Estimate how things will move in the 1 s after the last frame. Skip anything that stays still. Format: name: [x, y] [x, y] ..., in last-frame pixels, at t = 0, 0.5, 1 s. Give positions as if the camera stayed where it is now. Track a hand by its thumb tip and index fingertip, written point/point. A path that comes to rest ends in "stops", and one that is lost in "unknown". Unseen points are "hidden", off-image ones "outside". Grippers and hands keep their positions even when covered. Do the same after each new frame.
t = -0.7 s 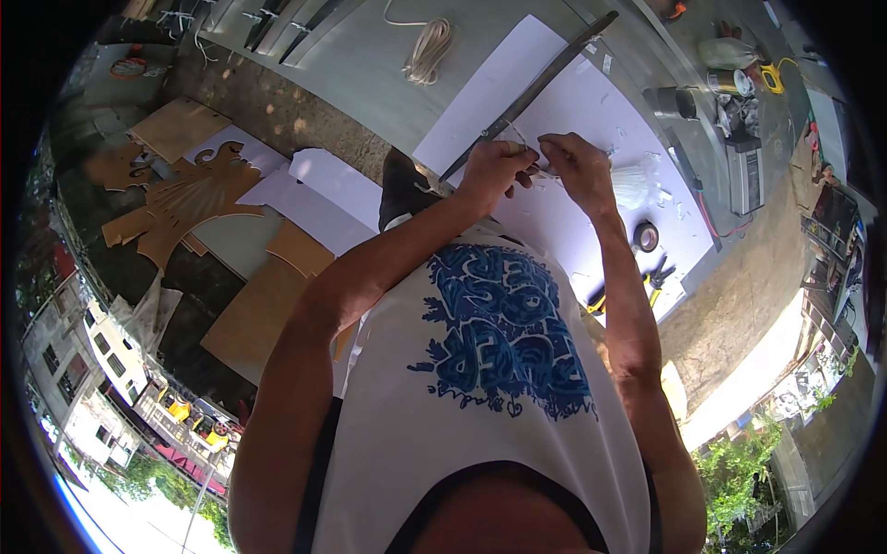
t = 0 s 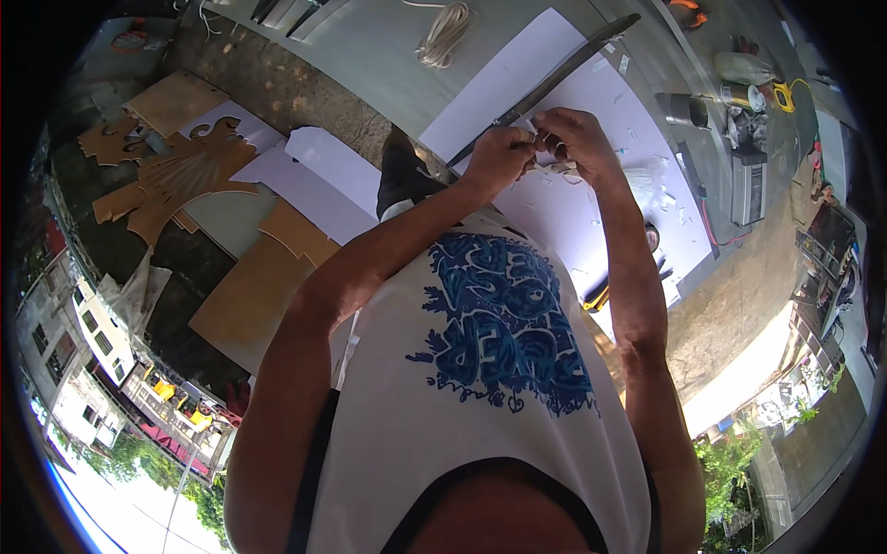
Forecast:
left hand: [533, 150]/[541, 154] [534, 150]/[543, 152] [552, 143]/[554, 149]
right hand: [537, 118]/[539, 131] [542, 120]/[543, 126] [551, 160]/[558, 136]

